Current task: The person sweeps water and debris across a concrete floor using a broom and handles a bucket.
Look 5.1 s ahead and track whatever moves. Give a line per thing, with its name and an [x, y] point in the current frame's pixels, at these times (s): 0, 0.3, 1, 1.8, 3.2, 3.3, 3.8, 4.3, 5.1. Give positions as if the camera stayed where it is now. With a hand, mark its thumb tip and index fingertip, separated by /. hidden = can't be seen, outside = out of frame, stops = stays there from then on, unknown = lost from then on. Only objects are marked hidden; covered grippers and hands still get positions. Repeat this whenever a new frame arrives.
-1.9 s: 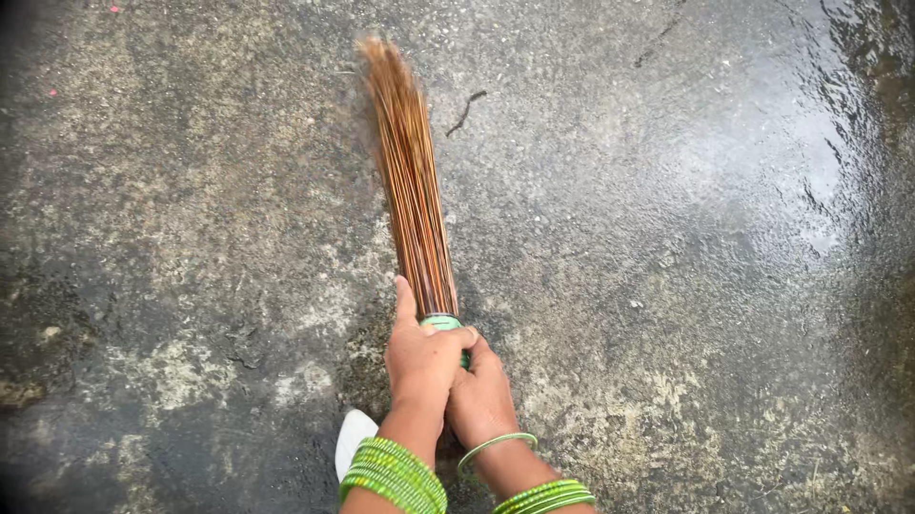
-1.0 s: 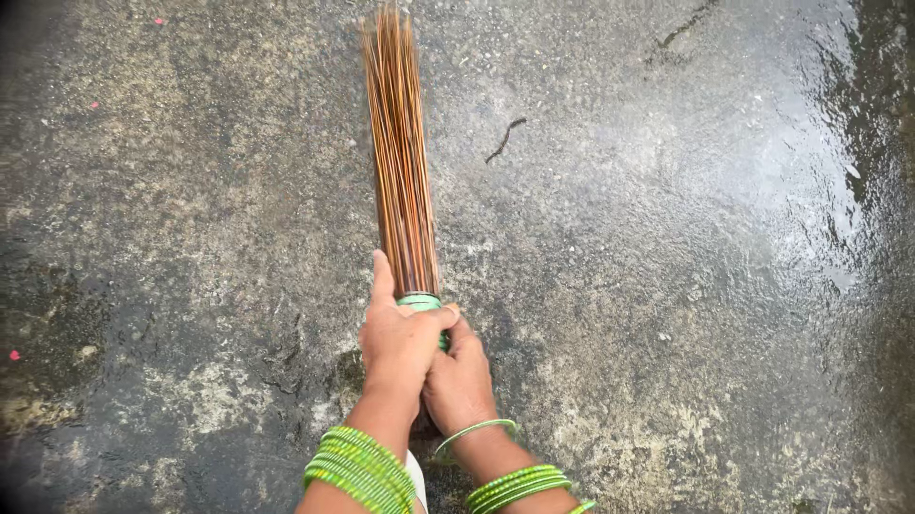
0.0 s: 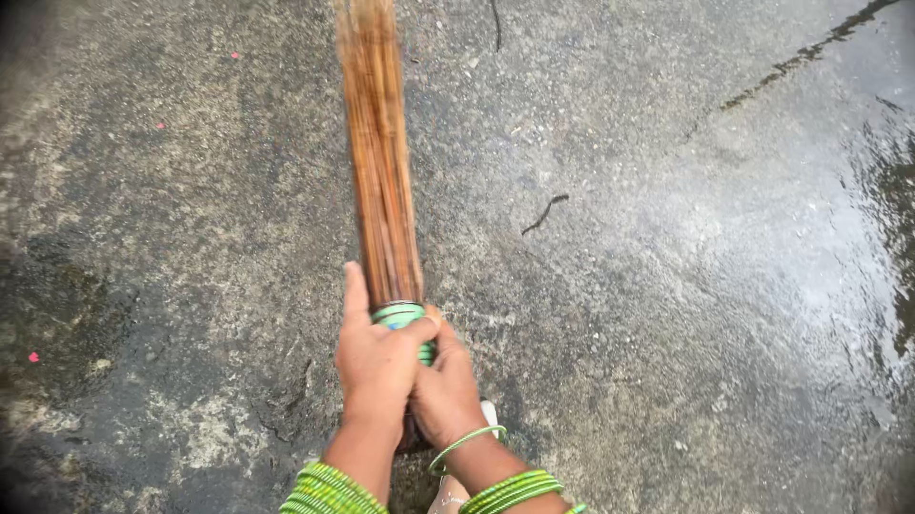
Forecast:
brown stick broom with green binding: [383, 186] [240, 245] [321, 149] [370, 71] [331, 58] [398, 55] [360, 20] [521, 64] [604, 124]
left hand: [435, 326]/[349, 269] [355, 308]/[263, 316] [411, 281]/[312, 256] [394, 218]/[337, 162] [387, 158]/[331, 129] [421, 176]/[370, 119] [424, 119]/[342, 102] [534, 173]/[477, 118] [595, 215]/[559, 156]
right hand: [390, 345]/[406, 303] [331, 354]/[341, 328] [381, 301]/[396, 256] [354, 208]/[374, 185] [345, 180]/[355, 178] [381, 167]/[393, 171] [390, 158]/[401, 144] [496, 182]/[506, 171] [548, 236]/[565, 236]

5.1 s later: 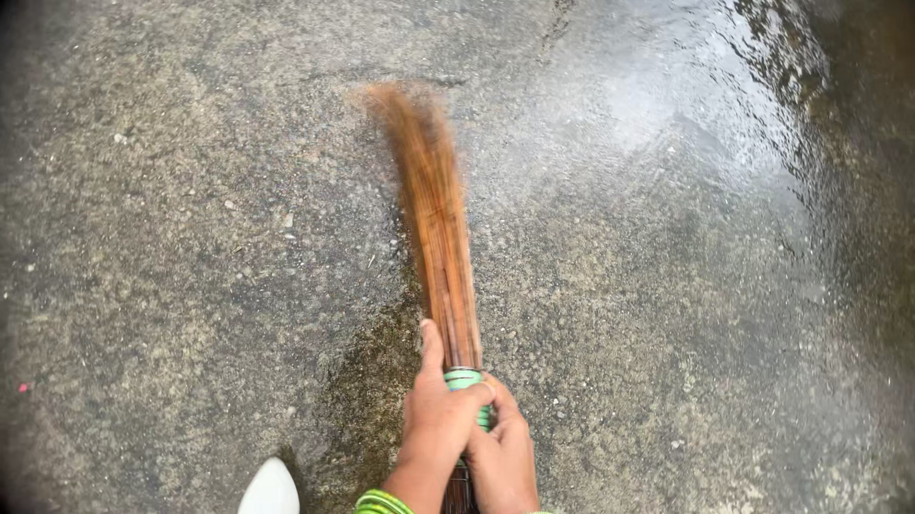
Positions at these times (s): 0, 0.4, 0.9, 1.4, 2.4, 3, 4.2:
brown stick broom with green binding: [443, 264] [548, 336] [312, 200] [443, 335] [394, 362] [450, 491] [236, 305]
left hand: [482, 391]/[419, 325] [465, 438]/[471, 351] [324, 322]/[274, 261] [350, 429]/[364, 345] [333, 488]/[320, 402] outside/[359, 477] [133, 427]/[149, 334]
right hand: [454, 416]/[471, 384] [440, 419]/[456, 401] [286, 330]/[305, 322] [335, 405]/[348, 397] [294, 470]/[328, 449] outside [94, 410]/[151, 403]

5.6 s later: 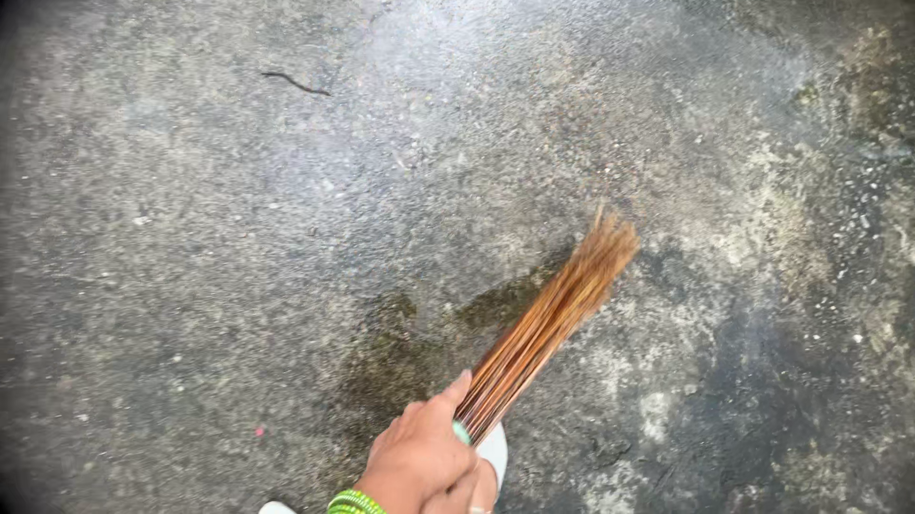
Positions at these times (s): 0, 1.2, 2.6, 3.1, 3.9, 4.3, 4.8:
brown stick broom with green binding: [526, 347] [307, 284] [545, 135] [456, 121] [523, 92] [470, 2] [595, 67]
left hand: [467, 453]/[453, 369] [321, 391]/[265, 340] [561, 237]/[501, 188] [497, 200]/[445, 187] [527, 161]/[484, 127] [515, 92]/[447, 71] [609, 120]/[568, 91]
right hand: [442, 414]/[449, 397] [267, 417]/[311, 389] [510, 261]/[539, 255] [462, 220]/[483, 221] [486, 169]/[484, 173] [491, 103]/[501, 105] [576, 143]/[557, 160]

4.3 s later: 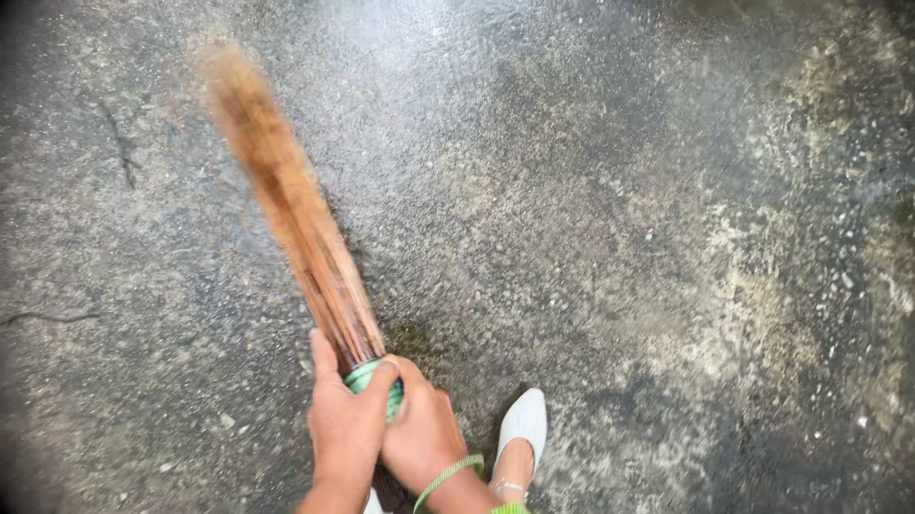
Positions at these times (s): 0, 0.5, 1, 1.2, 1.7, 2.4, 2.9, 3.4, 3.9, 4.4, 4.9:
brown stick broom with green binding: [315, 257] [500, 243] [459, 176] [575, 207] [412, 177] [512, 142] [488, 65] [445, 90] [468, 50] [425, 60] [556, 21]
left hand: [392, 360]/[310, 332] [521, 340]/[472, 289] [519, 284]/[436, 250] [581, 299]/[529, 239] [494, 256]/[413, 247] [523, 227]/[472, 185] [533, 157]/[458, 119] [477, 170]/[420, 140] [501, 143]/[433, 98] [483, 139]/[415, 121] [569, 106]/[517, 65]
right hand: [358, 405]/[383, 366] [494, 342]/[480, 348] [485, 321]/[501, 296] [539, 316]/[536, 317] [483, 283]/[485, 257] [474, 232]/[484, 241] [495, 189]/[506, 190] [436, 182]/[454, 190] [461, 174]/[474, 184] [443, 157]/[453, 159] [529, 131]/[524, 141]

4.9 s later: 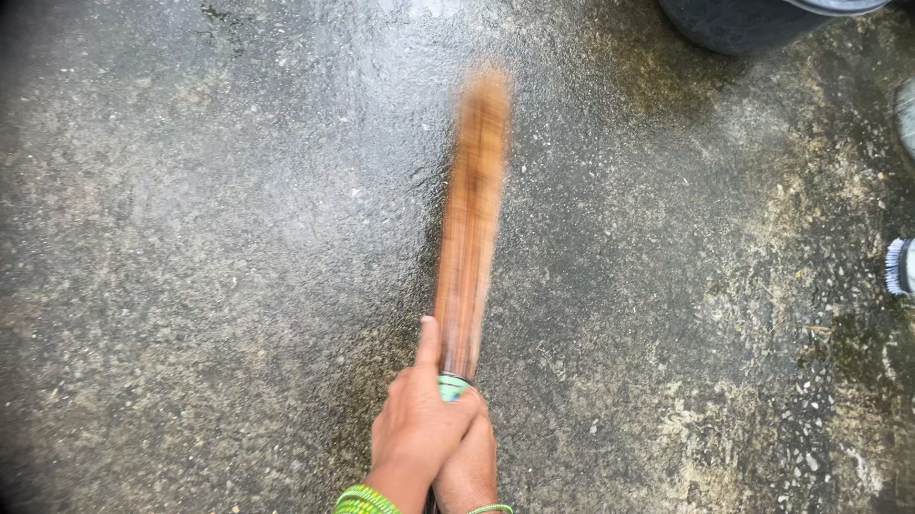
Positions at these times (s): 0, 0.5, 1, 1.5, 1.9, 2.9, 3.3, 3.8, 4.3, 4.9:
brown stick broom with green binding: [466, 257] [319, 260] [473, 216] [321, 198] [403, 140] [410, 115] [288, 124] [458, 60] [278, 54] [450, 69]
left hand: [468, 393]/[415, 319] [401, 344]/[321, 325] [495, 326]/[429, 269] [395, 284]/[317, 264] [441, 244]/[373, 201] [402, 207]/[357, 152] [356, 201]/[280, 193] [473, 137]/[417, 96] [368, 125]/[289, 124] [471, 137]/[423, 105]
right hand: [429, 396]/[429, 391] [366, 382]/[378, 357] [463, 342]/[462, 339] [357, 309]/[383, 296] [406, 282]/[428, 268] [368, 238]/[392, 237] [322, 231]/[348, 223] [436, 176]/[454, 181] [344, 148]/[366, 148] [430, 167]/[437, 185]

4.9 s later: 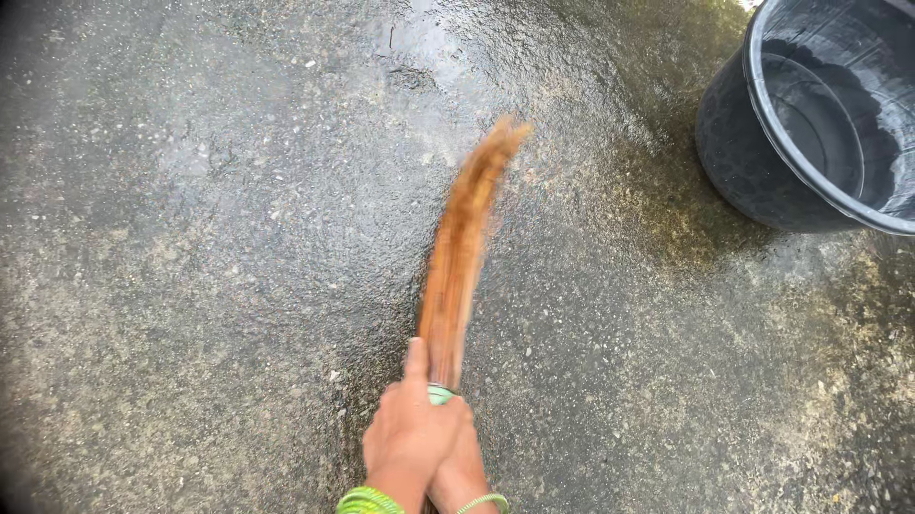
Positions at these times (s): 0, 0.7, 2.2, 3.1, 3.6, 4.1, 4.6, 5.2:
brown stick broom with green binding: [450, 286] [481, 223] [381, 159] [465, 126] [609, 99] [639, 129] [661, 96] [677, 79]
left hand: [460, 403]/[413, 337] [502, 341]/[439, 277] [436, 266]/[364, 228] [528, 208]/[461, 204] [645, 165]/[597, 160] [695, 158]/[638, 165] [721, 107]/[661, 139] [743, 90]/[666, 123]
right hand: [413, 405]/[422, 407] [463, 364]/[479, 350] [404, 290]/[422, 277] [509, 249]/[513, 239] [678, 210]/[634, 177] [874, 169]/[786, 179] [835, 159]/[801, 166] [859, 144]/[829, 152]

